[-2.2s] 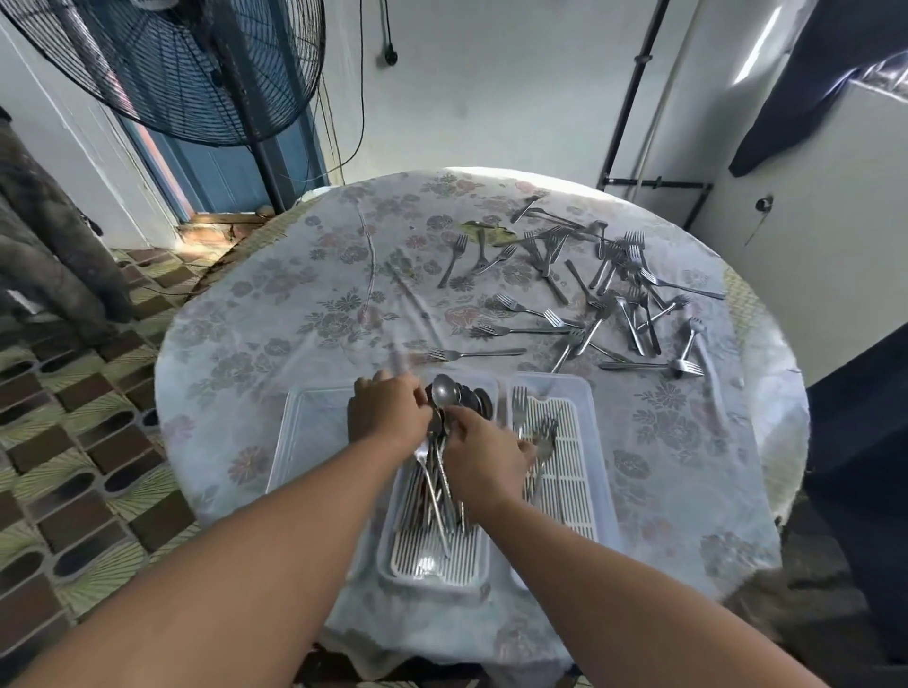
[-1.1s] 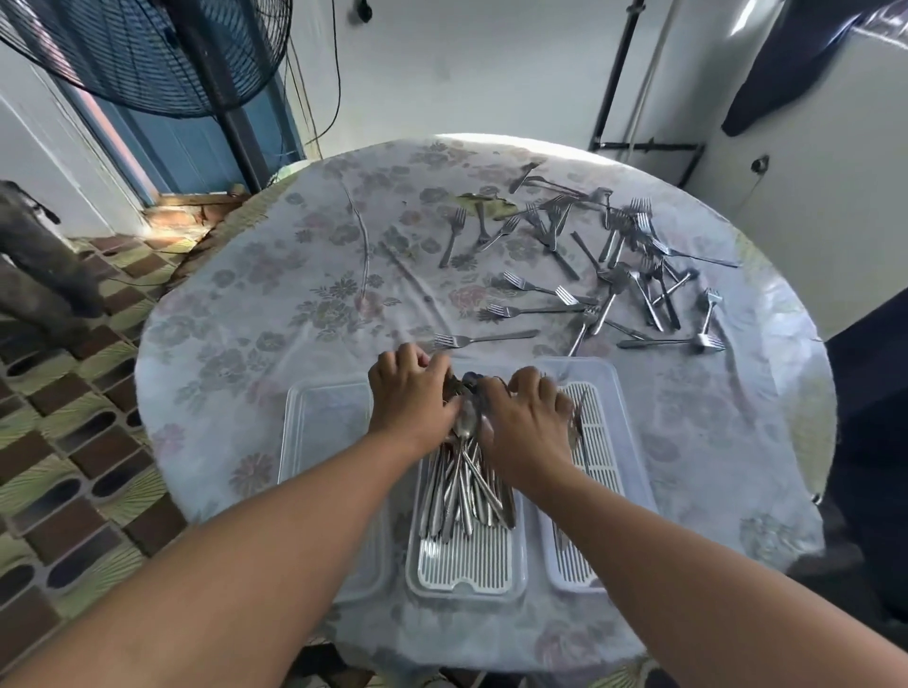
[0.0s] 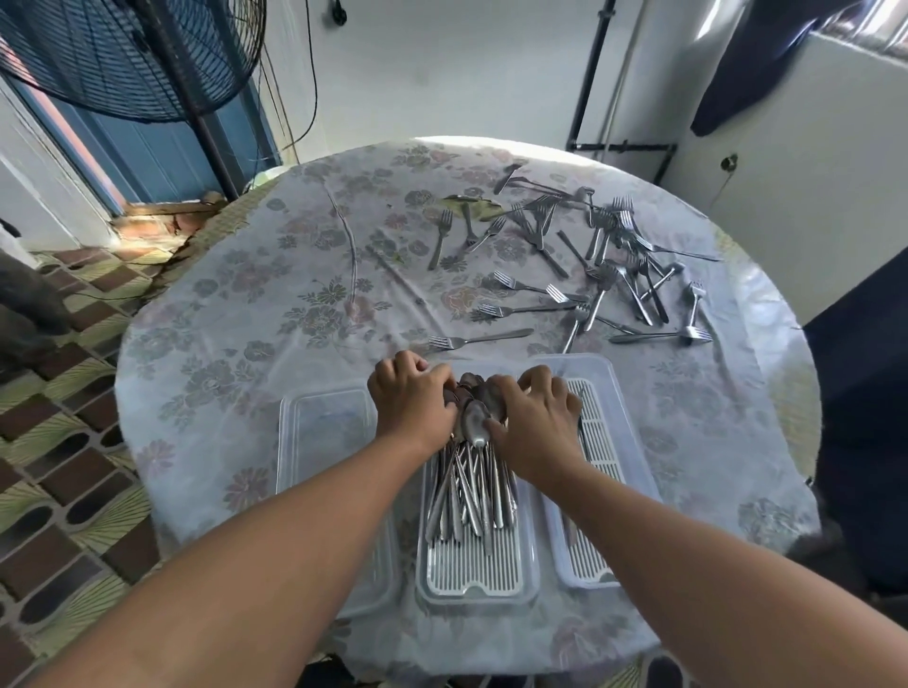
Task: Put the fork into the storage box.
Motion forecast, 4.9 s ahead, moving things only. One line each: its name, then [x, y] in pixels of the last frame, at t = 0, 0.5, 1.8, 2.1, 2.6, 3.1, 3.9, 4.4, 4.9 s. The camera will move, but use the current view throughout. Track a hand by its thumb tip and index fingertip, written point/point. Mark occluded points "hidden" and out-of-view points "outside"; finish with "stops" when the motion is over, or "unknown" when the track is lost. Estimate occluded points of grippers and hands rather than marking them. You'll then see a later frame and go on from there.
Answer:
bunch of steel spoons: [472, 457] [468, 458] [465, 432] stops
bunch of steel forks: hidden hidden [570, 436] [567, 432] [570, 436] [554, 433] [559, 422] stops
left hand: [452, 398]/[448, 384] [448, 406]/[439, 369] [590, 448]/[568, 395] [554, 415]/[544, 405] [546, 398]/[538, 401] [552, 390]/[541, 393] [579, 429]/[567, 394] [573, 414]/[569, 386] [583, 409]/[574, 393]
right hand: [482, 413]/[496, 383] [475, 419]/[502, 367] [591, 430]/[575, 383] [590, 428]/[579, 370] [603, 422]/[596, 383] [572, 422]/[561, 375] [580, 375]/[587, 370] [580, 383]/[577, 364] [580, 404]/[572, 362]

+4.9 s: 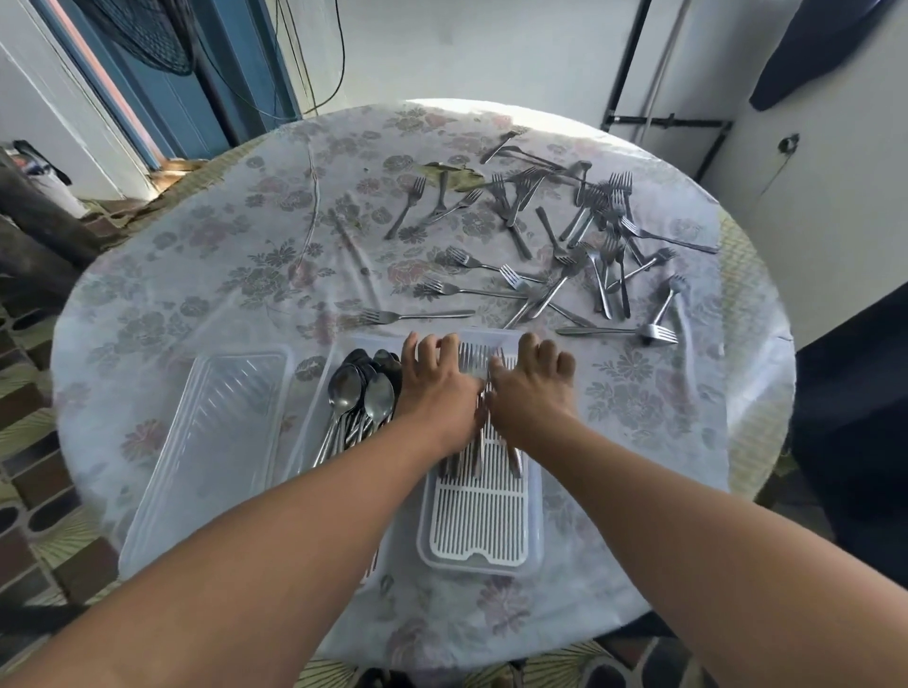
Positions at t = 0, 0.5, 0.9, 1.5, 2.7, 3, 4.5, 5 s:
steel fork: [621, 332] [621, 332] [621, 332] [610, 307] [568, 280] [574, 279] [475, 375] [465, 393]
steel fork: [667, 301] [667, 301] [667, 301] [658, 322] [646, 269] [626, 272] [515, 372] [499, 391]
steel fork: [641, 270] [641, 270] [641, 270] [641, 270] [643, 253] [625, 260] [505, 364] [493, 384]
left hand: [489, 400]/[487, 382] [503, 327]/[497, 325] [599, 336]/[591, 336] [594, 316]/[594, 306] [592, 287]/[573, 282] [583, 277]/[582, 285] [473, 404]/[461, 397] [460, 414]/[459, 413]
right hand: [492, 395]/[495, 349] [536, 325]/[548, 311] [633, 328]/[635, 319] [659, 302]/[677, 285] [639, 270]/[647, 269] [619, 268]/[636, 268] [511, 392]/[506, 392] [495, 396]/[504, 412]

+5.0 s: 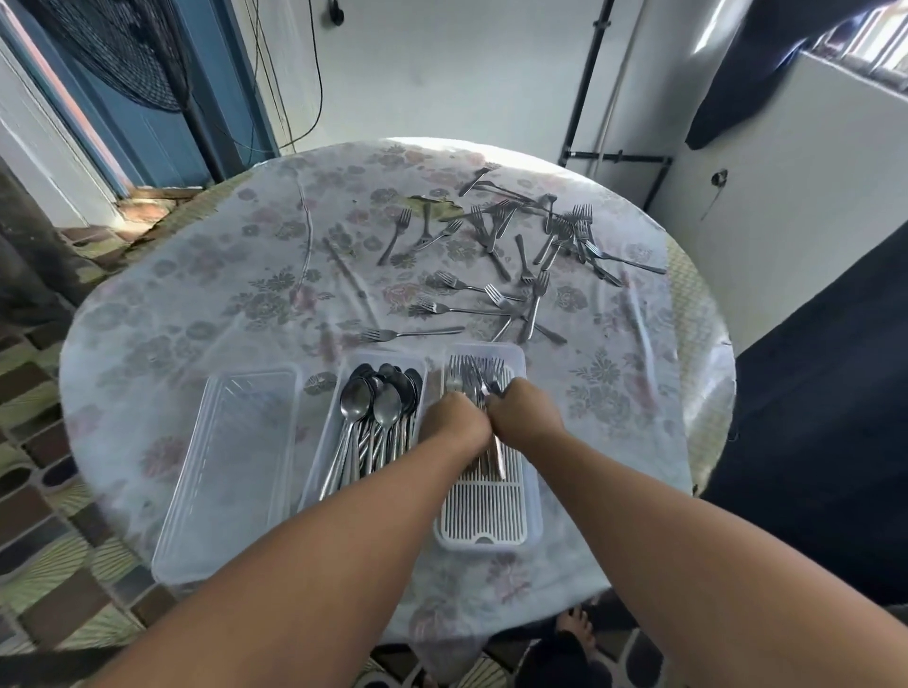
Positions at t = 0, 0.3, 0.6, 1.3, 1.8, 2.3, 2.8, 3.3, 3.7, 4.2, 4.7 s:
steel fork: [497, 394] [505, 380] [515, 384] [506, 394] [503, 396] [506, 396] [511, 402] hidden hidden hidden hidden
steel fork: [490, 390] [500, 380] [510, 380] hidden hidden hidden hidden hidden hidden hidden hidden
left hand: [465, 416]/[462, 417] [463, 398]/[441, 381] [479, 418]/[461, 394] [474, 379]/[473, 385] [485, 414]/[481, 403] [477, 400]/[475, 400] [496, 411]/[481, 408] [451, 387]/[451, 390] [443, 380]/[445, 373] [441, 366]/[444, 363] [470, 359]/[456, 361]
right hand: [494, 399]/[502, 413] [509, 377]/[508, 387] [514, 374]/[513, 386] [499, 384]/[505, 404] [495, 386]/[501, 402] [500, 386]/[510, 406] [506, 389]/[513, 408] [481, 388]/[502, 383] [478, 395]/[476, 407] [476, 387]/[485, 389] [494, 368]/[498, 374]

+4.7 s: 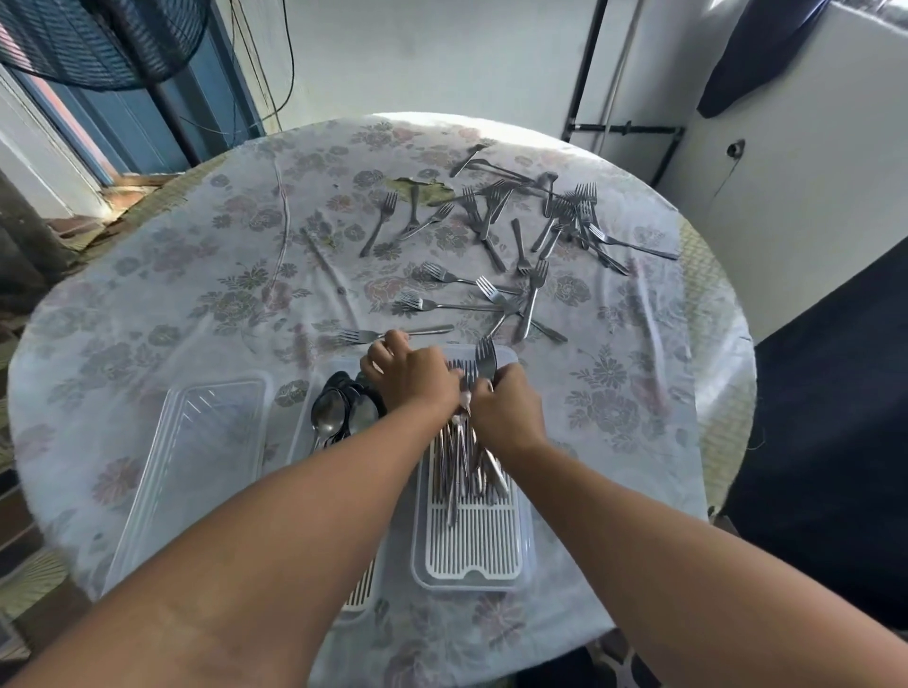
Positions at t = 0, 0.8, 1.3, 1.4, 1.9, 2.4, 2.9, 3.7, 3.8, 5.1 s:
left hand: [458, 364]/[443, 366] [472, 433]/[463, 397] [446, 376]/[436, 374] [431, 371]/[428, 370] [451, 388]/[439, 390] [474, 437]/[454, 403] [463, 452]/[462, 394] [480, 424]/[461, 390] [488, 427]/[473, 390] [476, 429]/[453, 395]
right hand: [484, 377]/[488, 382] [478, 396]/[482, 392] [474, 396]/[470, 408] [465, 400]/[461, 420] [472, 397]/[464, 394] [488, 392]/[495, 379] [476, 409]/[501, 393] [476, 360]/[484, 334] [478, 362]/[489, 343] [483, 414]/[497, 393]

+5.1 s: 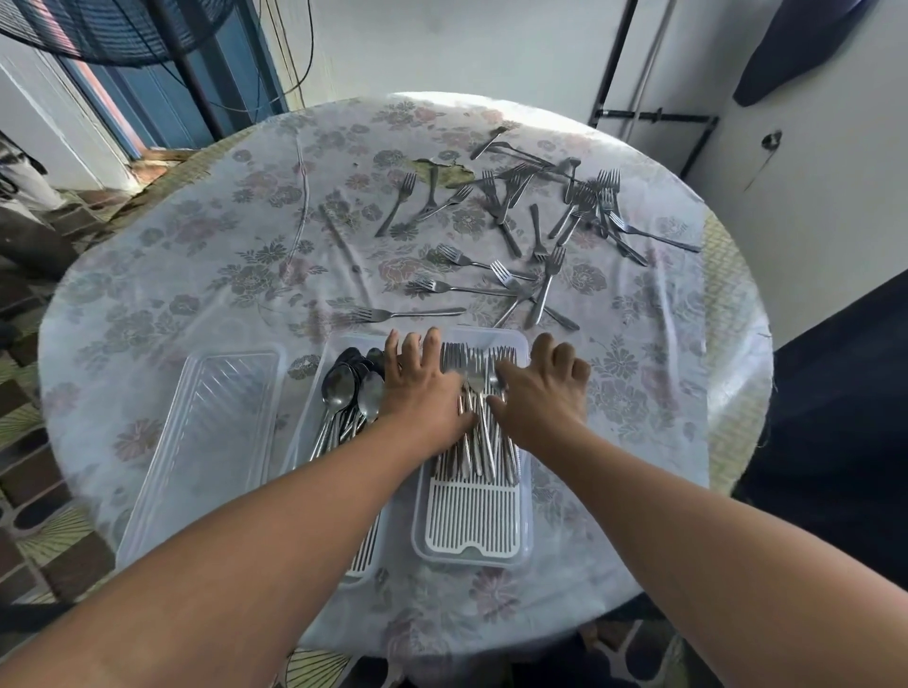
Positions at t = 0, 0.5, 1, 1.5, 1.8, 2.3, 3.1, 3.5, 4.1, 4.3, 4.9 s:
steel fork: [461, 289] [461, 289] [461, 289] [461, 289] [461, 289] [461, 289] [461, 289] [461, 289] [461, 289] [461, 288] [397, 296]
steel fork: [478, 264] [478, 264] [478, 264] [478, 264] [478, 264] [478, 264] [478, 264] [478, 264] [478, 264] [484, 269] [464, 283]
steel fork: [532, 296] [532, 296] [532, 296] [532, 296] [532, 296] [532, 296] [532, 296] [547, 315] [503, 297] [474, 280] [401, 288]
steel fork: [545, 285] [545, 285] [545, 285] [545, 285] [545, 285] [543, 287] [551, 310] [559, 289] [538, 272] [499, 278] [468, 284]
steel fork: [508, 311] [508, 311] [508, 311] [508, 311] [508, 311] [509, 304] [515, 275] [528, 268] [511, 281] hidden hidden
left hand: [481, 410]/[460, 376] [489, 394]/[479, 367] [551, 307]/[547, 317] [565, 297]/[557, 294] [539, 299]/[536, 293] [510, 309]/[499, 297] [504, 274]/[512, 275] [546, 295]/[520, 303] [518, 289]/[506, 307] [486, 277]/[477, 288] [426, 299]/[442, 287]
right hand: [489, 397]/[505, 377] [499, 372]/[512, 350] [569, 306]/[565, 308] [599, 287]/[596, 289] [587, 297]/[585, 292] [554, 285]/[560, 282] [560, 305]/[571, 287] [588, 305]/[582, 313] [556, 271]/[551, 278] [523, 277]/[520, 285] [501, 291]/[501, 293]

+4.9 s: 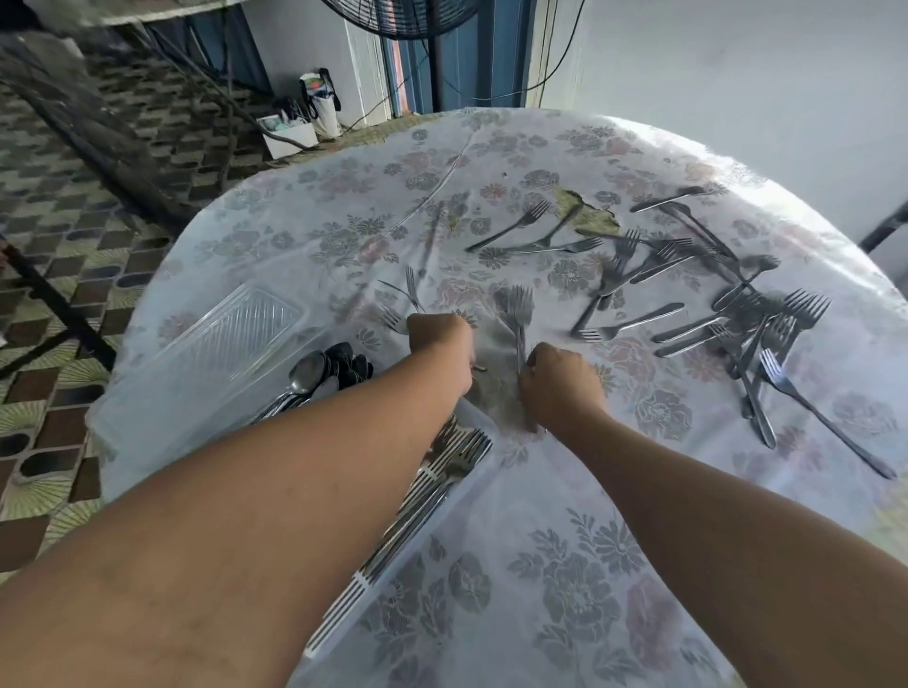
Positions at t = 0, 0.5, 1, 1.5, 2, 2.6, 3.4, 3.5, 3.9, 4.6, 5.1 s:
steel fork: [428, 342] [438, 343] [458, 315] [470, 323] [463, 285] [436, 347] [397, 448] [399, 448] [367, 403] [372, 406] [370, 423]
steel fork: [423, 315] [411, 302] [466, 310] [472, 320] [472, 279] [434, 334] [414, 434] [414, 434] [398, 395] [401, 398] [387, 410]
steel fork: [519, 338] [525, 336] [512, 345] [521, 343] [515, 338] [525, 319] [444, 451] [442, 453] [432, 474] [425, 470] [432, 466]
steel fork: [418, 309] [409, 297] [467, 309] [477, 323] [472, 282] [447, 341] [419, 456] [419, 457] [386, 405] [390, 408] [384, 430]
steel fork: [522, 340] [527, 340] [510, 351] [518, 349] [509, 354] [512, 329] [448, 462] [447, 464] [429, 471] [422, 467] [429, 464]
left hand: [438, 333]/[461, 329] [445, 317]/[413, 325] [432, 326]/[443, 322] [453, 346]/[448, 332] [462, 297]/[457, 295] [434, 358]/[429, 365] [383, 462]/[382, 437] [374, 457]/[380, 429] [335, 417]/[356, 413] [350, 414]/[338, 440] [357, 427]/[338, 457]
right hand: [537, 368]/[540, 370] [520, 344]/[538, 368] [521, 370]/[529, 370] [504, 362]/[522, 378] [518, 389]/[525, 380] [495, 368]/[485, 370] [398, 493]/[381, 524] [398, 503]/[382, 535] [381, 487]/[382, 511] [385, 486]/[361, 482] [404, 466]/[430, 440]

